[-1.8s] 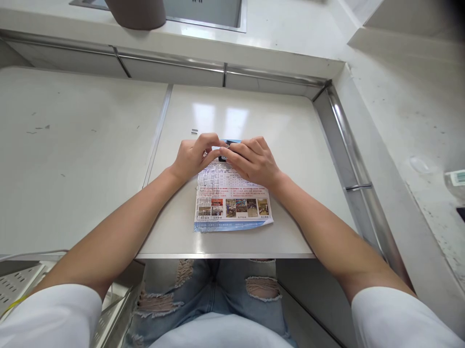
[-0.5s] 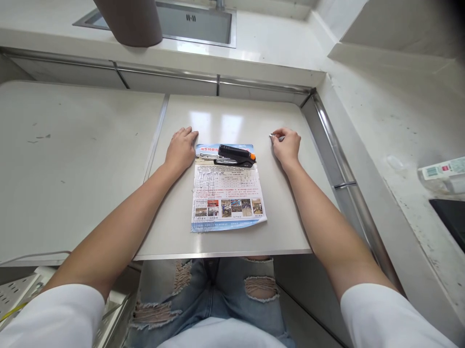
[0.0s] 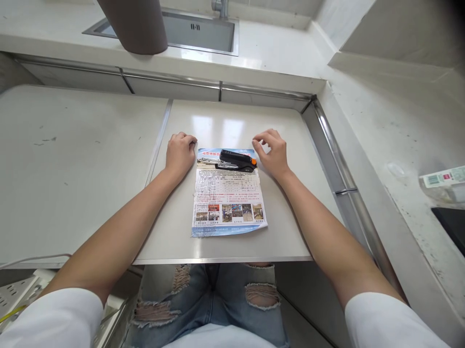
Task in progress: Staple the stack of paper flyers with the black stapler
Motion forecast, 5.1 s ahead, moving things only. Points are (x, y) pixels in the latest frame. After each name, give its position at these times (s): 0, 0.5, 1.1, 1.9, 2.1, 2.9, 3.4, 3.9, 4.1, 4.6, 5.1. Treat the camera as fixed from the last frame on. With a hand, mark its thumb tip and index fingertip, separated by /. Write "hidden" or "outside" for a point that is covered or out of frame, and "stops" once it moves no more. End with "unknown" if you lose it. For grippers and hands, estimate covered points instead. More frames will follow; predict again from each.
short strip of staples: hidden (208, 140) (215, 153) (217, 154) (216, 159) (219, 161) (219, 162) hidden hidden hidden hidden
left hand: (190, 145)/(198, 143) (204, 143)/(211, 141) (213, 152)/(212, 153) (214, 155)/(216, 154) (215, 158)/(215, 157) (221, 161)/(216, 159) (217, 163)/(217, 160) (221, 163)/(217, 162) (220, 162)/(218, 160) (221, 170)/(218, 163) (216, 156)/(215, 151)
right hand: (254, 143)/(252, 144) (233, 167)/(230, 157) (234, 166)/(231, 157) (233, 167)/(231, 157) (233, 167)/(231, 158) (233, 167)/(231, 157) (233, 167)/(231, 157) (238, 163)/(238, 152) (240, 162)/(241, 151) (238, 169)/(237, 157) (236, 159)/(237, 148)

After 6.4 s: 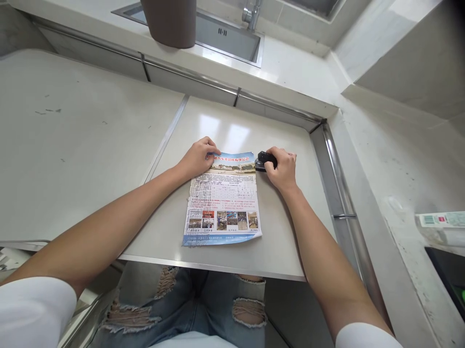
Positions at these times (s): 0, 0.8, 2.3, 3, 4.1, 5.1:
black stapler with orange button: (267, 160) (266, 171) (264, 173) (264, 171) (264, 165) (258, 160)
right hand: (267, 163)/(266, 159) (256, 175)/(253, 165) (250, 181)/(252, 172) (252, 174)/(247, 165) (260, 165)/(254, 161) (257, 161)/(250, 153)

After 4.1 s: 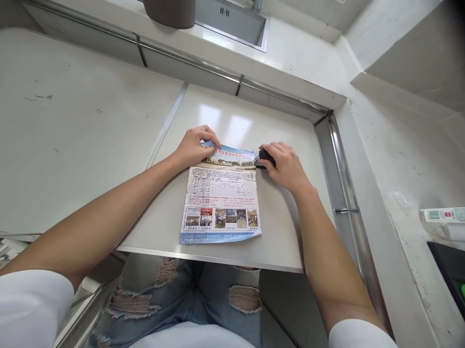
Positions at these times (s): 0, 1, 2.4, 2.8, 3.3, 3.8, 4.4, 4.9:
black stapler with orange button: (266, 158) (260, 153) (262, 152) (279, 144) (229, 168) (277, 175) (285, 177) (285, 177)
stack of printed paper flyers: (222, 193) (223, 199) (224, 199) (224, 201) (224, 201) (271, 197) (278, 198) (278, 198)
left hand: (213, 148)/(221, 149) (219, 154)/(226, 153) (219, 155)/(227, 154) (221, 156)/(228, 156) (210, 135)/(217, 138) stops
right hand: (262, 158)/(256, 154) (259, 154)/(252, 146) (262, 158)/(256, 145) (275, 147)/(281, 143) (227, 178)/(232, 173) (271, 185)/(270, 177) (303, 142)/(306, 158) (294, 144)/(305, 158)

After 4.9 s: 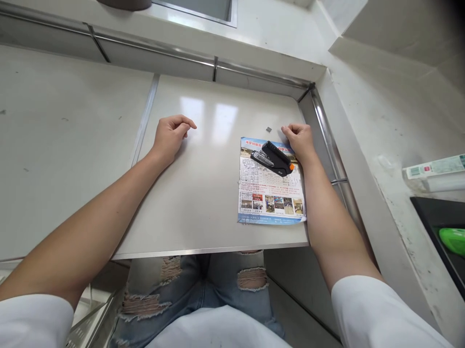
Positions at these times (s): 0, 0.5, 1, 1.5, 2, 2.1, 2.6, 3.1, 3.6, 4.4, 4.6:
black stapler with orange button: (273, 159) (273, 159) (273, 159) (273, 159) (273, 159) (273, 159) (273, 159) (257, 160) (197, 161) (185, 163) (185, 163)
stack of printed paper flyers: (271, 181) (271, 181) (271, 181) (271, 181) (271, 181) (271, 181) (271, 181) (254, 181) (201, 191) (188, 193) (188, 193)
short strip of staples: (269, 130) (269, 130) (269, 130) (269, 130) (269, 130) (269, 130) (267, 130) hidden hidden hidden (185, 127)
left hand: (188, 129)/(196, 130) (192, 128)/(196, 132) (193, 129)/(197, 132) (193, 129)/(197, 134) (194, 128)/(195, 132) (194, 129)/(195, 132) (193, 129)/(195, 133) (190, 131)/(195, 132) (155, 106)/(159, 109) (150, 96)/(156, 109) (149, 97)/(156, 109)

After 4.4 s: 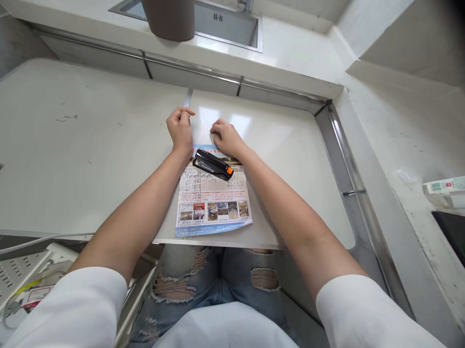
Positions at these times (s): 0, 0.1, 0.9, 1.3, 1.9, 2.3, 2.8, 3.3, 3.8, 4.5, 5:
black stapler with orange button: (213, 165) (213, 165) (213, 165) (213, 165) (214, 166) (235, 163) (250, 154) (250, 154) (251, 154) (251, 153) (257, 150)
stack of printed paper flyers: (213, 192) (213, 192) (213, 192) (213, 192) (213, 192) (236, 189) (250, 180) stops
left hand: (190, 110)/(194, 121) (190, 110)/(194, 120) (201, 118)/(200, 124) (207, 122)/(203, 127) (210, 125)/(209, 130) (220, 127)/(216, 135) (237, 156)/(231, 150) (236, 165)/(226, 158) (234, 163)/(230, 157) (238, 163)/(234, 156) (237, 142)/(233, 139)
right hand: (217, 137)/(209, 140) (218, 139)/(208, 140) (294, 147)/(293, 149) (290, 145)/(288, 147) (222, 180)/(216, 166) (243, 175)/(244, 169) (249, 160)/(251, 152) (264, 146)/(258, 149) (265, 142)/(268, 158) (247, 157)/(252, 152) (253, 155)/(251, 146)

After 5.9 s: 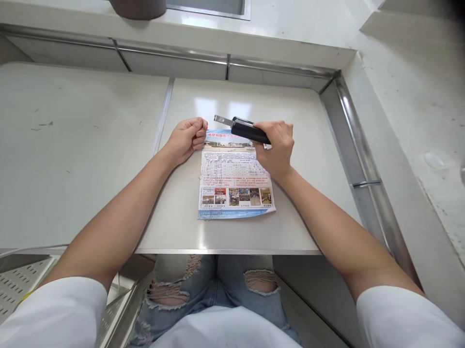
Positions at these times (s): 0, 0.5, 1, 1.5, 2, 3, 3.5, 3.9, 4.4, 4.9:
black stapler with orange button: (248, 131) (244, 139) stops
short strip of staples: (196, 124) (196, 124) (196, 124) (196, 124) (196, 124) (200, 126) (202, 128) (198, 126) (207, 126) (209, 128)
short strip of staples: hidden (211, 130) (218, 139) (222, 144) (228, 148) (289, 128) (291, 125) stops
left hand: (209, 118)/(206, 133) (215, 130)/(216, 128) (218, 141)/(218, 137) (225, 153)/(221, 142) (228, 159)/(224, 146) (214, 135)/(214, 120) (199, 131)/(206, 128) (194, 128)/(202, 127) (207, 124)/(209, 126) (211, 126)/(211, 128)
right hand: (249, 139)/(248, 126) (242, 147)/(246, 138) (241, 150)/(243, 139) (230, 159)/(221, 150) (233, 157)/(221, 154) (293, 128)/(288, 126) (290, 130)/(287, 123) (284, 118)/(279, 114) (243, 150)/(240, 136) (243, 150)/(242, 139)

